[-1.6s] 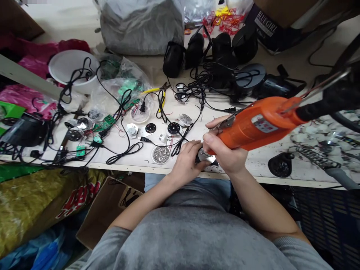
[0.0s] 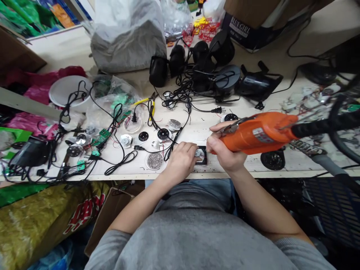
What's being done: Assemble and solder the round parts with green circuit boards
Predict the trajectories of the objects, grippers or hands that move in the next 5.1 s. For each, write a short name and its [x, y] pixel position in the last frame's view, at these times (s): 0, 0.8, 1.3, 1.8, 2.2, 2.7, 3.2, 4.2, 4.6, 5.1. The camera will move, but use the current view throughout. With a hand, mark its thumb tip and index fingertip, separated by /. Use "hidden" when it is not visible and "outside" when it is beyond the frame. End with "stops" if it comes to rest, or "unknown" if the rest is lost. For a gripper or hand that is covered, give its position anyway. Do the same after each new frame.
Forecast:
orange electric screwdriver: [256, 133] [254, 136] [240, 157] [244, 137] [247, 122] [290, 85] [290, 85] [290, 85] [290, 85] [284, 75]
white round part with wired green circuit board: [199, 155] [179, 145] [175, 150] [176, 151] [173, 150] [139, 77] [148, 95] [191, 156] [194, 159] [194, 159]
left hand: [197, 155]/[197, 151] [180, 146]/[179, 137] [173, 152]/[173, 142] [173, 155]/[175, 143] [169, 152]/[170, 140] [127, 79]/[122, 54] [144, 96]/[140, 78] [158, 153]/[160, 152] [146, 142]/[148, 132] [146, 141]/[148, 131]
right hand: [208, 136]/[213, 130] [206, 137]/[211, 130] [198, 150]/[202, 143] unknown

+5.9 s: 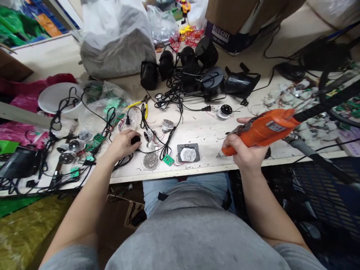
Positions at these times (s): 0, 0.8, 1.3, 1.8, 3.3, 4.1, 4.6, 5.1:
orange electric screwdriver: [262, 131] [239, 141] [203, 151] [193, 164] [149, 121] stops
left hand: [140, 141]/[140, 137] [137, 141]/[139, 134] [130, 138]/[133, 131] [138, 143]/[142, 134] [132, 143]/[137, 143] [135, 139]/[138, 139] stops
right hand: [227, 134]/[235, 127] [217, 139]/[227, 132] [213, 139]/[229, 129] [211, 139]/[229, 129] [157, 127]/[154, 128] [139, 130]/[140, 127] [134, 132]/[139, 127] [134, 131]/[140, 127]

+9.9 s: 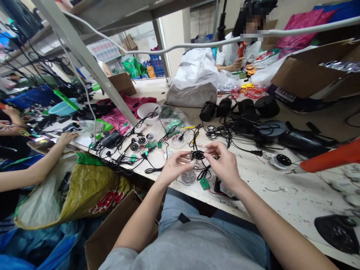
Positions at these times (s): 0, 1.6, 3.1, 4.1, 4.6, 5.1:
orange electric screwdriver: [332, 159] [332, 159] [353, 198] [345, 207] [321, 170] [336, 183]
black perforated disc: [197, 155] [204, 172] [229, 191] [224, 185] [231, 195] [233, 188]
left hand: [196, 165]/[193, 153] [207, 181]/[210, 168] [227, 195]/[227, 190] [222, 182]/[229, 188] [233, 204]/[234, 189] [237, 199]/[235, 184]

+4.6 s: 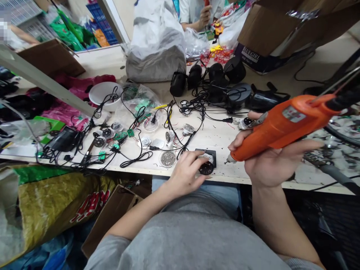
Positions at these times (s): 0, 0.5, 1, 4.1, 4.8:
orange electric screwdriver: [281, 127] [293, 138] [303, 153] [254, 143] [246, 126]
black perforated disc: [206, 168] [208, 160] [208, 159] stops
left hand: [209, 175]/[209, 161] [213, 169]/[210, 155] [206, 165]/[211, 153] [207, 164]/[206, 155] [209, 165]/[206, 156]
right hand: [324, 150]/[255, 117] [345, 158]/[269, 122] [317, 183]/[267, 130] [226, 156]/[214, 133] [291, 130]/[219, 130]

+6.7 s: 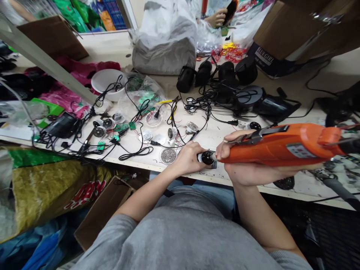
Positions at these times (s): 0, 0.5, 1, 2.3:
orange electric screwdriver: [278, 147] [301, 153] [280, 148] [326, 103]
white round part with wired green circuit board: [206, 159] [205, 159] [206, 159] [217, 114]
black perforated disc: [208, 157] [208, 157] [208, 158] [213, 108]
left hand: [211, 165]/[208, 156] [210, 166]/[207, 155] [210, 165]/[207, 156] [220, 123]/[214, 115]
right hand: [321, 174]/[240, 137] [345, 165]/[252, 134] [311, 166]/[241, 139] [248, 132]/[273, 115]

